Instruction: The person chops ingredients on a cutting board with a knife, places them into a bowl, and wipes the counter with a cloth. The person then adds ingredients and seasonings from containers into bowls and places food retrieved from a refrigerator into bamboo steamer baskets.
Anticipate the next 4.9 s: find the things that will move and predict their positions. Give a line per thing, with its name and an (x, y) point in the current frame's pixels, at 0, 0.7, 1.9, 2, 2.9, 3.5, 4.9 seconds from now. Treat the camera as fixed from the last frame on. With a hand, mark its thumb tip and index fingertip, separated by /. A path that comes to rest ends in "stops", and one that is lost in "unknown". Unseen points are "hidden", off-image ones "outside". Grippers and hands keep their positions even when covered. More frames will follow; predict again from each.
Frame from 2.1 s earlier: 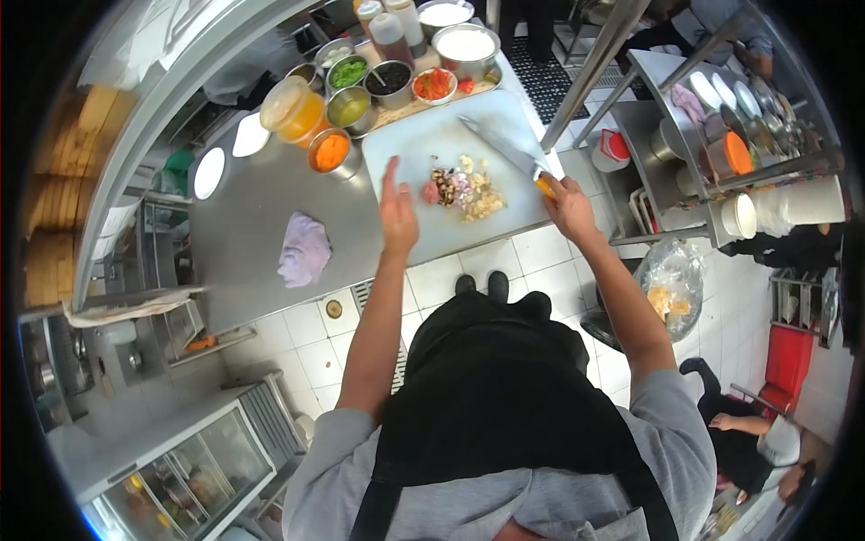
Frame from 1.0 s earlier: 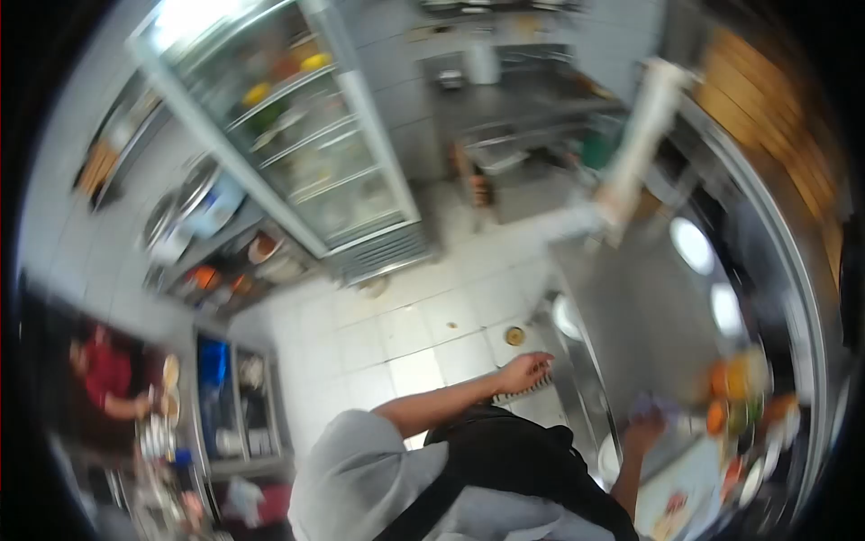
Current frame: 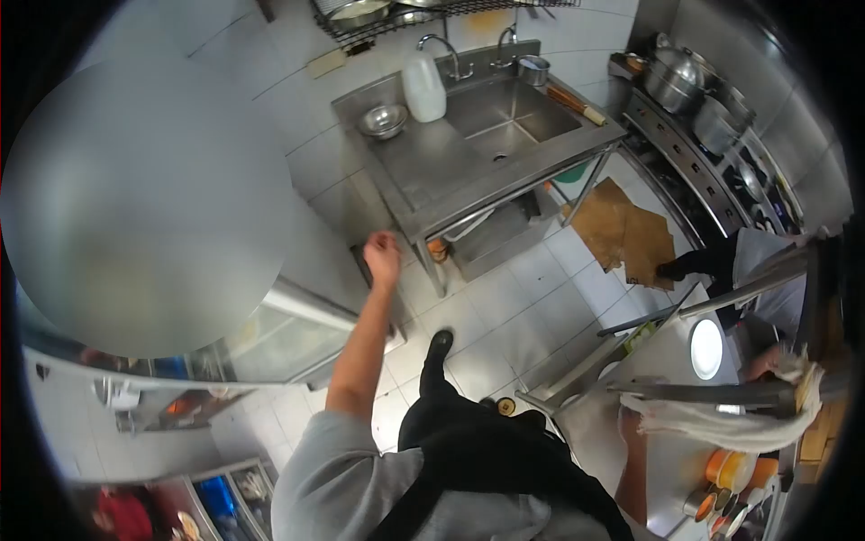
purple cloth: (651, 420) (643, 402) stops
small steel bowl: (384, 122) (384, 128) (560, 488) (561, 512) outside outside outside
left hand: (387, 230)/(389, 230) (370, 134)/(363, 133) (575, 469)/(572, 465) (574, 498)/(572, 496) outside outside outside
right hand: (622, 407)/(629, 392) (679, 404)/(678, 409) outside outside outside outside outside

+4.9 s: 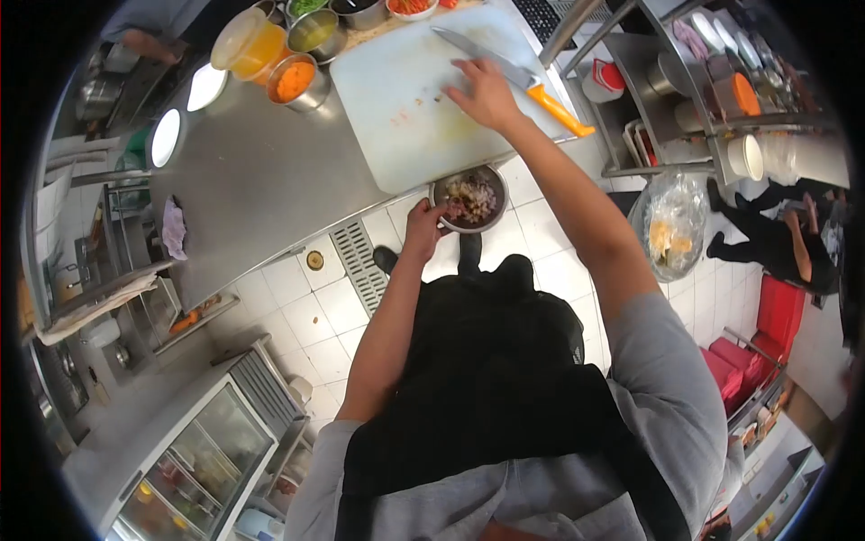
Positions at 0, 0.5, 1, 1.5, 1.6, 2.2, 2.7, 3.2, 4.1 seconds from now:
purple cloth: (173, 229) (173, 229) (173, 229) (173, 229) (173, 229) (173, 229) (173, 229) (178, 212) (157, 238)
small steel bowl: (468, 197) (464, 199) (468, 202) (467, 204) (463, 209) (395, 238) (201, 168) (209, 135) (209, 135)
pile of chopped ingredients: (469, 200) (465, 202) (469, 203) (470, 206) (464, 211) (396, 244) (202, 172) (208, 140) (208, 140)
left hand: (443, 201)/(444, 199) (441, 201)/(441, 200) (443, 202)/(442, 201) (445, 203)/(445, 199) (441, 208)/(440, 203) (363, 230)/(363, 228) (192, 196)/(202, 191) (191, 221)/(179, 217) (163, 242)/(148, 235)
right hand: (451, 85)/(456, 62) (456, 160)/(449, 153) (467, 183)/(460, 177) (438, 141)/(433, 135) (424, 141)/(420, 133) (479, 250)/(482, 235) (381, 301)/(385, 288) (360, 320)/(357, 311) (306, 317)/(314, 303)

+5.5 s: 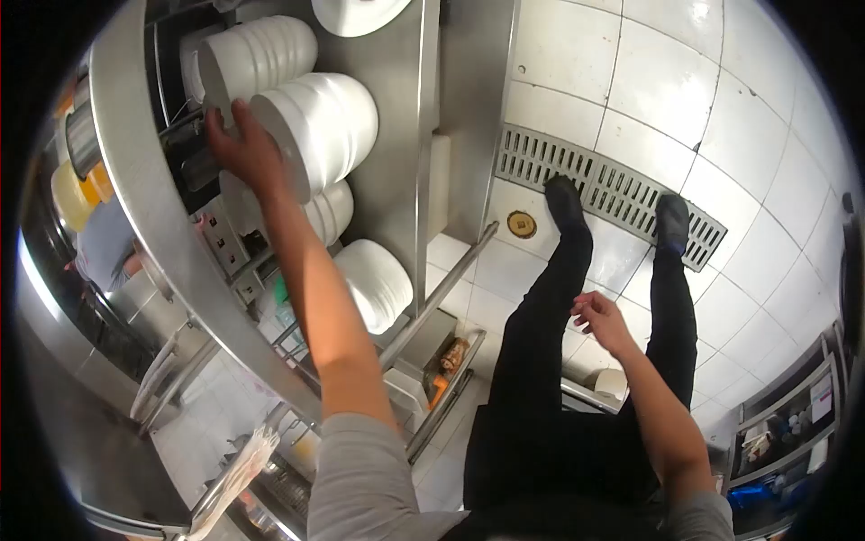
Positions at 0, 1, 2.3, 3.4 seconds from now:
white ceramic bowl: (281, 142) (366, 175) hidden hidden
left hand: (236, 98)/(219, 99) (386, 262)/(386, 234) (233, 89)/(229, 92) (237, 145)/(230, 147)
right hand: (580, 304)/(575, 300) (582, 298)/(579, 293) (572, 291)/(567, 291) (573, 266)/(568, 266)

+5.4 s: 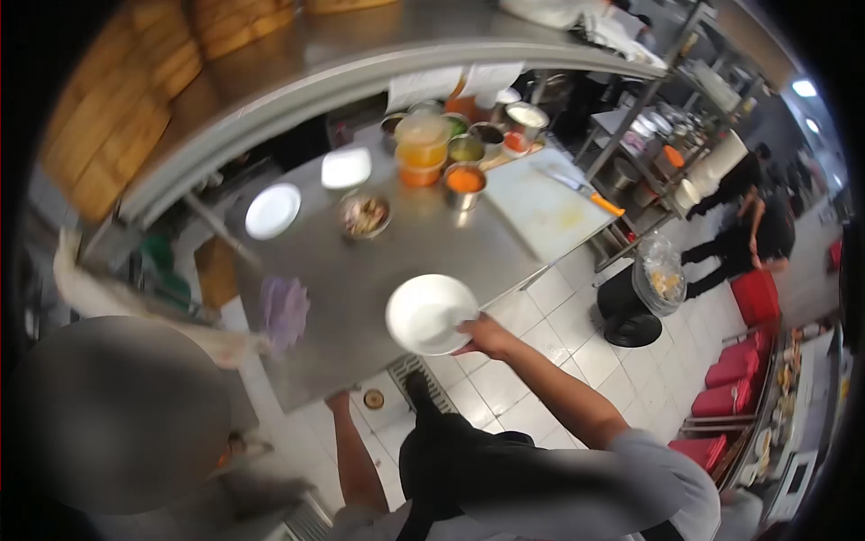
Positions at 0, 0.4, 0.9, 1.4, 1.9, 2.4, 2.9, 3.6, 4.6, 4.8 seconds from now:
white ceramic bowl: (431, 314) (375, 274) (375, 271) (375, 271) (375, 271) (375, 271) (375, 271) (380, 276) hidden hidden
small round white plate: hidden hidden hidden hidden (386, 428) (440, 346) (392, 321) (294, 251) hidden hidden
white paper napkin: hidden (647, 53) (647, 53) (638, 54) (636, 35) (509, 159) (384, 320) (307, 254) hidden hidden
right hand: (457, 324)/(452, 312) (397, 276)/(404, 276) (684, 71)/(678, 67) (642, 53)/(644, 53) (663, 45)/(661, 42) (538, 214)/(541, 206) (413, 335)/(411, 328) (411, 285)/(410, 276) (334, 264)/(336, 259) (332, 265)/(336, 261)

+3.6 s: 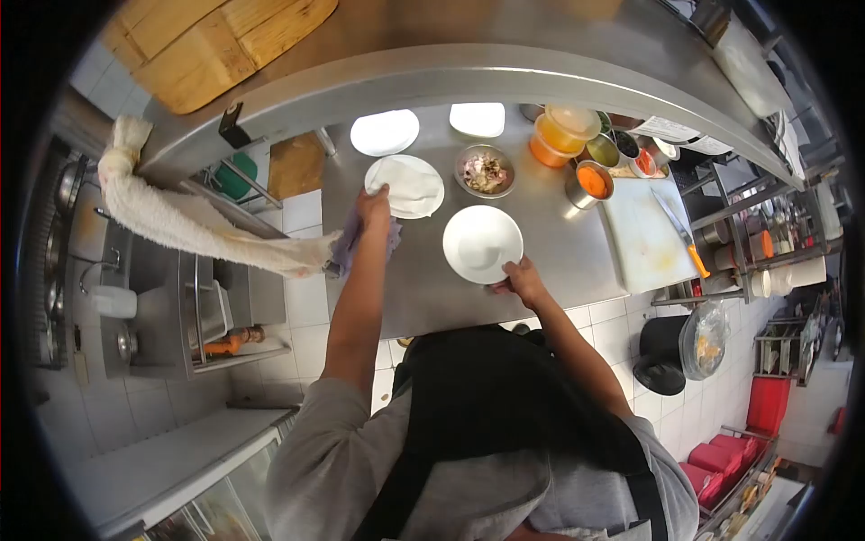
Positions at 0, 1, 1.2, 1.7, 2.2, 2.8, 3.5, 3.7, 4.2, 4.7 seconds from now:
white ceramic bowl: (482, 243) hidden hidden hidden hidden (449, 174) stops
small round white plate: (404, 187) hidden hidden hidden hidden (438, 196) stops
white oval plate: (384, 131) hidden hidden hidden hidden (367, 162) (378, 200) (426, 214) (374, 126) (380, 139)
left hand: (390, 181)/(380, 177) (383, 147)/(376, 146) (390, 136)/(384, 135) (371, 142)/(366, 136) (356, 142)/(350, 136) (346, 153)/(339, 144) (341, 203)/(340, 189) (392, 198)/(395, 185) (356, 135)/(350, 126) (347, 150)/(341, 162)
right hand: (505, 261)/(505, 250) (435, 209)/(436, 202) (433, 210)/(436, 205) (436, 208)/(440, 200) (452, 227)/(461, 221) (478, 278)/(476, 258) (505, 204)/(543, 174) (439, 276)/(440, 213) (564, 317)/(577, 306) (549, 311)/(561, 294)

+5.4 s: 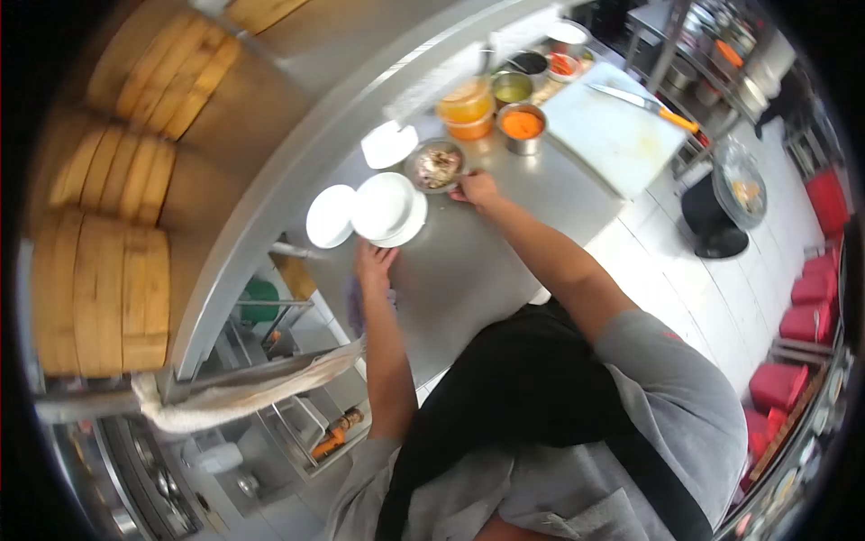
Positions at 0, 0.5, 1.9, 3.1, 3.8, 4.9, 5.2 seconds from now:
purple cloth: (358, 300) (391, 268) (612, 111) (360, 476) (499, 250) (389, 357) (389, 357)
left hand: (362, 235)/(366, 233) (410, 278)/(383, 270) (576, 126)/(569, 113) (357, 453)/(355, 458) (243, 450)/(240, 438) (66, 420)/(63, 437) unknown
right hand: (459, 172)/(465, 173) (593, 258)/(591, 260) (698, 280)/(695, 279) (587, 326)/(581, 323) (500, 254)/(507, 236) (392, 411)/(402, 397) (320, 413)/(326, 397)

